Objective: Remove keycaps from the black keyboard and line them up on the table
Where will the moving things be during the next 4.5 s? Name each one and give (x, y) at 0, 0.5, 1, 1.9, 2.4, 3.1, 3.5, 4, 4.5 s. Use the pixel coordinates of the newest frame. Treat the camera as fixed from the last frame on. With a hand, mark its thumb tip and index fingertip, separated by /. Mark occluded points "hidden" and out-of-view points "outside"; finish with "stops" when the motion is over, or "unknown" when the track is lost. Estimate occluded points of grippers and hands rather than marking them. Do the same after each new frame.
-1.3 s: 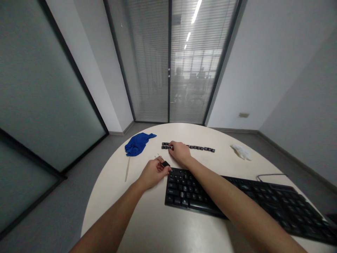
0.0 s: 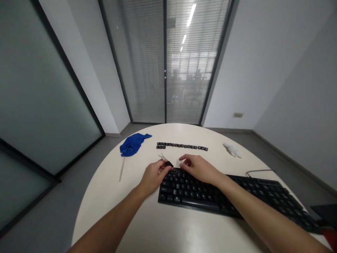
black binder clip: (168, 163) (173, 165) (174, 166) (175, 169) (176, 171) (169, 171) (167, 173) (164, 170) (164, 170)
black keycap: hidden hidden hidden (184, 173) (185, 173) (184, 168) (175, 158) (168, 149) (167, 147)
left hand: (171, 167)/(172, 169) (176, 168)/(175, 172) (176, 169)/(176, 171) (178, 170)/(178, 175) (180, 172)/(179, 176) (171, 174)/(169, 176) (170, 176)/(170, 177) (168, 172)/(166, 175) (168, 172)/(166, 175)
right hand: (181, 163)/(179, 160) (186, 177)/(182, 174) (186, 177)/(180, 174) (185, 178)/(183, 172) (185, 177)/(183, 169) (187, 169)/(184, 167) (178, 159)/(177, 158) (169, 149)/(170, 149) (169, 147)/(169, 146)

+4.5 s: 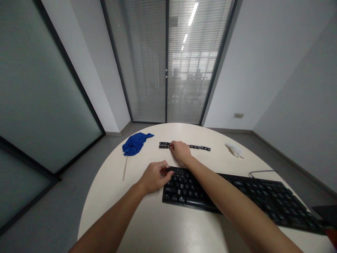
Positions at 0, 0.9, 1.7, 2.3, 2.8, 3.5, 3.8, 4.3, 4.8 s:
black binder clip: (167, 169) (172, 167) (179, 167) (185, 170) (182, 168) (176, 165) (183, 174) (178, 167) (168, 163)
black keycap: hidden hidden hidden hidden hidden hidden (192, 175) (190, 173) (189, 166)
left hand: (172, 172)/(170, 174) (177, 171)/(177, 170) (182, 170)/(181, 171) (185, 173)/(185, 174) (184, 171)/(184, 173) (182, 168)/(182, 169) (187, 175)/(190, 176) (183, 169)/(182, 171) (172, 165)/(170, 166)
right hand: (171, 146)/(171, 146) (189, 159)/(187, 160) (195, 184)/(189, 172) (193, 185)/(186, 175) (194, 185)/(186, 175) (194, 184)/(186, 173) (193, 178)/(189, 173) (191, 180)/(186, 169) (191, 166)/(187, 164)

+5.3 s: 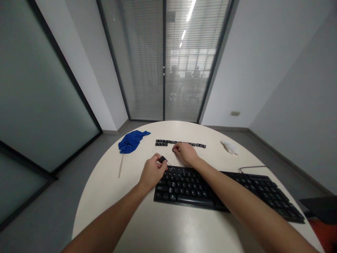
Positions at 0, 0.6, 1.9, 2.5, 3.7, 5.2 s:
black binder clip: (162, 160) (162, 159) (168, 161) (175, 163) (179, 173) (166, 163)
black keycap: hidden hidden hidden hidden (186, 174) (190, 167)
left hand: (167, 160)/(165, 162) (167, 160)/(165, 162) (173, 164)/(171, 164) (178, 167)/(177, 170) (183, 174)/(186, 175) (171, 164)/(169, 166)
right hand: (175, 150)/(174, 149) (171, 144)/(172, 144) (176, 146)/(178, 141) (188, 189)/(183, 168) (189, 179)/(185, 173) (192, 170)/(190, 166)

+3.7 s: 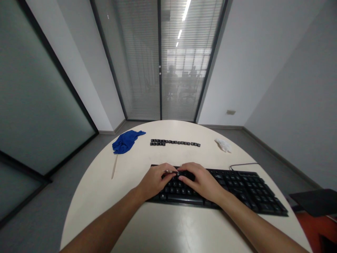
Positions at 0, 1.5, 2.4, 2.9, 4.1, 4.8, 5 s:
black binder clip: (171, 172) (159, 162) (155, 161) (155, 161) (158, 160) (163, 162) (164, 164)
black keycap: (178, 173) (182, 166) (168, 150) (167, 145) stops
left hand: (175, 173)/(178, 173) (164, 163)/(162, 166) (159, 163)/(158, 165) (159, 163)/(158, 166) (163, 162)/(162, 164) (167, 165)/(166, 166) (168, 166)/(166, 167)
right hand: (180, 177)/(177, 171) (184, 168)/(182, 165) (169, 151)/(170, 150) (168, 145)/(169, 144) (172, 145)/(173, 144) (179, 176)/(175, 166) (179, 176)/(174, 166)

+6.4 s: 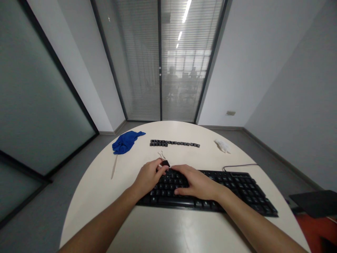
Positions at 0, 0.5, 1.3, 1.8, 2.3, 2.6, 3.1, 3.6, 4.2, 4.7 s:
black binder clip: (165, 163) (165, 163) (167, 166) (166, 167) (167, 170) (165, 166) (164, 162) (164, 164) stops
black keycap: hidden hidden hidden (175, 173) (174, 174) (173, 174) (172, 174) (173, 171) (178, 164) (179, 158)
left hand: (168, 166)/(167, 169) (168, 167)/(168, 169) (170, 168)/(170, 171) (170, 170)/(170, 172) (172, 172)/(172, 176) (170, 169)/(170, 171) (168, 166)/(169, 167) (169, 166)/(168, 168) (168, 167)/(166, 170) (167, 168)/(165, 170)
right hand: (176, 194)/(170, 168) (181, 190)/(174, 170) (179, 184)/(173, 174) (176, 178)/(174, 172) (175, 180)/(174, 176) (175, 180)/(173, 172) (175, 181)/(170, 175) (177, 176)/(173, 176) (180, 166)/(178, 164) (181, 158)/(178, 159)

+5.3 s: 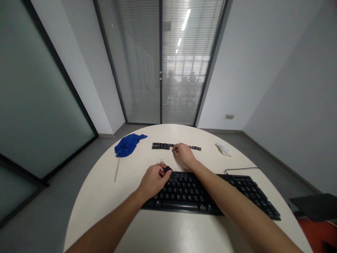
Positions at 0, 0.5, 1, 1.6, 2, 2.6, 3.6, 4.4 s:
black keyboard: (206, 194) (206, 194) (206, 194) (206, 194) (206, 195) (200, 193) stops
right hand: (175, 150)/(173, 149) (173, 149)/(172, 148) (172, 148)/(171, 148) (174, 150)/(174, 148) (191, 195)/(186, 176) (180, 193)/(175, 176) (179, 181)/(173, 177) (176, 179)/(174, 177)

